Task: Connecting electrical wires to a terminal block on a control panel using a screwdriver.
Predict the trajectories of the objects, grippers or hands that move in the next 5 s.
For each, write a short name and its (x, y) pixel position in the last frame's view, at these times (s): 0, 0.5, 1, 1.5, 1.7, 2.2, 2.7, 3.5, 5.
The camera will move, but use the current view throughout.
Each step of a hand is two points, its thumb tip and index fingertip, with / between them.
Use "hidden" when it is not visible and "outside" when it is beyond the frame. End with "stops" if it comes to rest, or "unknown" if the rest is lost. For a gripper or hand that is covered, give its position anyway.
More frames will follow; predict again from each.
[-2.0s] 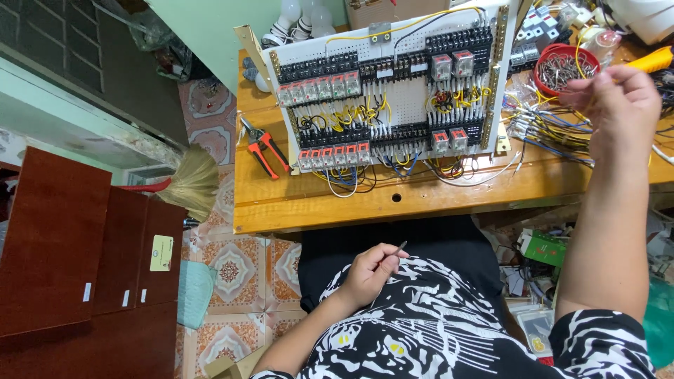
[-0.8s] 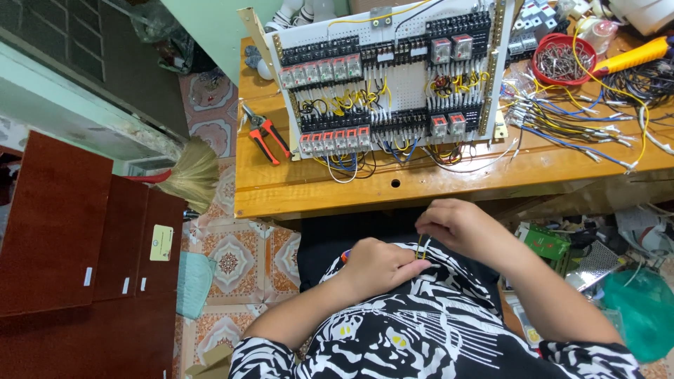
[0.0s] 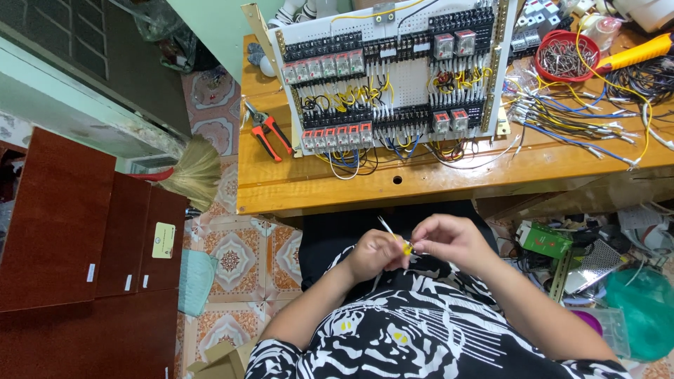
screwdriver with blue and orange handle: (388, 253) (388, 253) (389, 254) (374, 256) (368, 257) (353, 258) (366, 229) (381, 243) (384, 233)
short yellow wire with white ends: (406, 248) (404, 230) (406, 234) (405, 235) (405, 246) (421, 210) (399, 207) (412, 208) (395, 95)
left hand: (406, 243)/(404, 266) (411, 234)/(410, 240) (401, 224)/(409, 254) (401, 224)/(403, 251) (403, 238)/(397, 266) (375, 217)/(382, 199) (406, 221)/(404, 221) (419, 236)/(418, 234) (407, 227)/(411, 222)
right hand: (414, 247)/(413, 239) (416, 236)/(416, 242) (418, 242)/(430, 239) (415, 237)/(410, 232) (412, 239)/(407, 243) (432, 210)/(428, 206) (418, 190)/(407, 171) (406, 175)/(404, 177) (399, 98)/(397, 99)

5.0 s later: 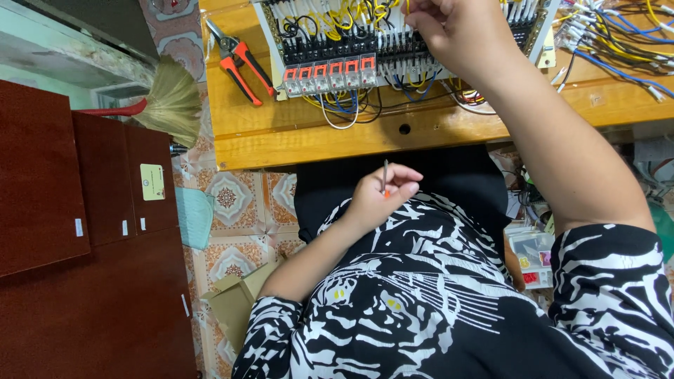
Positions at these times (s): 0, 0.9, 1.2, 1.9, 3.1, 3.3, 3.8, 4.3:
screwdriver with blue and orange handle: (386, 194) (397, 198) (387, 189) (366, 103) (389, 99) (385, 101) (381, 99) (388, 97)
short yellow wire with white ends: (408, 11) (393, 1) outside outside outside outside stops
left hand: (414, 187)/(419, 180) (391, 213)/(392, 175) (378, 206)/(364, 181) (367, 127)/(345, 126) (399, 124)/(380, 125) (395, 126)/(377, 128) (390, 124)/(371, 127) (397, 124)/(381, 126)
right hand: (414, 15)/(411, 16) (420, 25)/(405, 23) (414, 22)/(404, 19) (426, 26)/(411, 21) (419, 25)/(411, 20) (418, 21)/(412, 17) (422, 27)/(410, 19) (419, 27)/(412, 24)

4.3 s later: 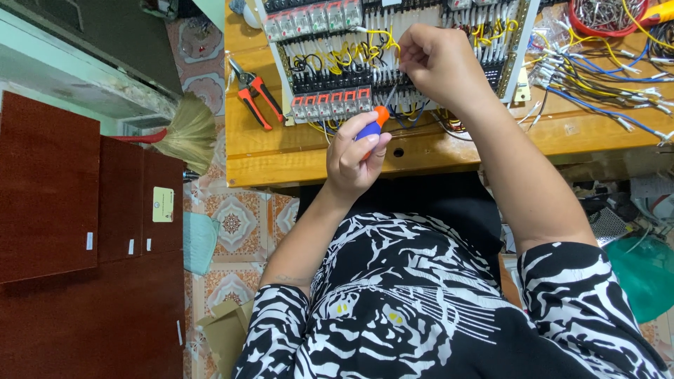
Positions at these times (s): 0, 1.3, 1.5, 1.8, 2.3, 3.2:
screwdriver with blue and orange handle: (379, 116) (392, 108) (393, 110) (391, 106) (395, 110) (395, 102)
left hand: (388, 141)/(372, 139) (407, 138)/(393, 119) (404, 141)/(417, 119) (402, 126)/(409, 112) (405, 131)/(425, 114) (392, 122)/(413, 96)

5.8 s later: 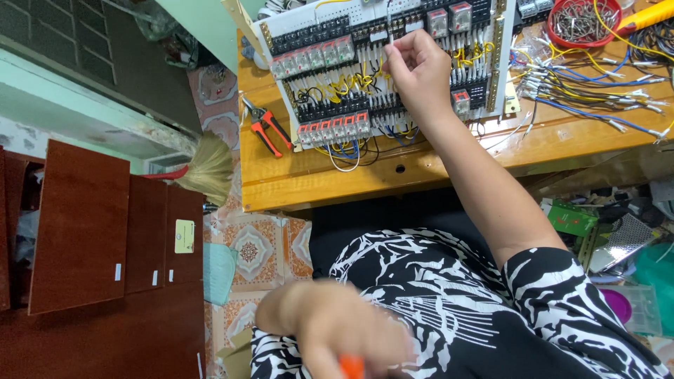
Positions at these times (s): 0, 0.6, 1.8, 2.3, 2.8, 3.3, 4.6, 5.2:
screwdriver with blue and orange handle: hidden (340, 46) (365, 58) (372, 53) (386, 57) hidden hidden (384, 68)
short yellow wire with white ends: (381, 65) (383, 68) (379, 69) (380, 71) hidden hidden (393, 71) (394, 71)
right hand: (388, 47)/(390, 56) (393, 53)/(388, 66) (393, 60)/(397, 71) (391, 58)/(399, 68) (389, 63)/(398, 69) (387, 61)/(394, 68) (384, 65)/(392, 68) (383, 63)/(387, 61)

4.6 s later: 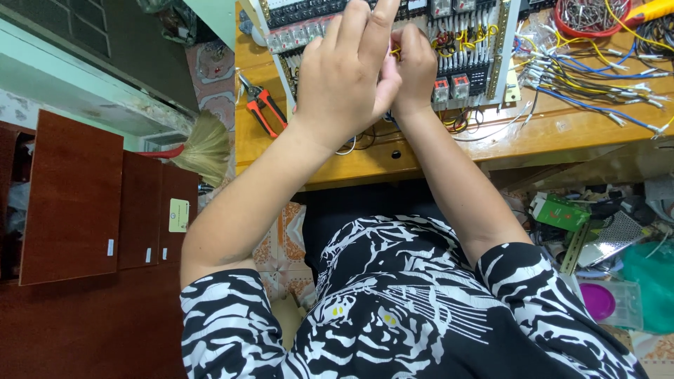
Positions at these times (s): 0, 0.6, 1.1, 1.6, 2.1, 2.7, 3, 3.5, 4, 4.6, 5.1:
screwdriver with blue and orange handle: hidden (386, 43) (378, 30) hidden hidden hidden hidden hidden hidden (324, 104) (368, 207)
left hand: (393, 55)/outside (413, 50)/(381, 4) (389, 35)/(368, 8) (377, 49)/(379, 23) (373, 39)/(387, 16) (401, 31)/outside (382, 38)/(399, 11) (379, 44)/(401, 8) (379, 41)/(396, 25) (313, 122)/(307, 119) (364, 220)/(384, 198)
right hand: (387, 43)/(395, 47) (386, 40)/(390, 39) (386, 37)/(386, 42) (388, 37)/(388, 40) (387, 35)/(387, 36) (390, 35)/(388, 36) (390, 37)/(387, 36) (390, 36)/(389, 42) (388, 41)/(393, 53) (374, 88)/(383, 50) (484, 134)/(488, 119)

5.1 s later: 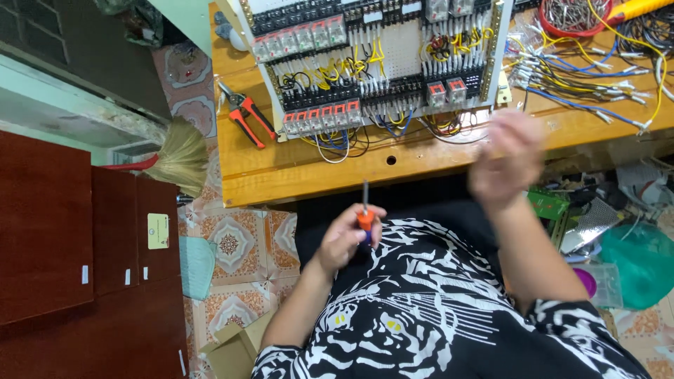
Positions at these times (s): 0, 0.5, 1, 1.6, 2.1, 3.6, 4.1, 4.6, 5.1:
screwdriver with blue and orange handle: (365, 218) (406, 243) (392, 234) (365, 222) (337, 210) (413, 212) (333, 238) (391, 202) (399, 223)
blue wire with white ends: (583, 107) (550, 93) (486, 123) (394, 165) (415, 228) (407, 214) (419, 242) (399, 200) (405, 219)
left hand: (363, 232)/(381, 208) (409, 245)/(421, 245) (397, 233)/(411, 223) (398, 185)/(413, 184) (417, 233)/(402, 231) (404, 213)/(395, 231) (415, 250)/(402, 255) (391, 206)/(383, 222) (395, 215)/(400, 245)
right hand: (482, 140)/(485, 125) (556, 97)/(563, 90) (563, 88)/(566, 86) (423, 171)/(417, 166) (414, 222)/(419, 219) (422, 230)/(415, 231) (426, 218)/(419, 220) (427, 220)/(413, 221) (426, 223)/(420, 214)

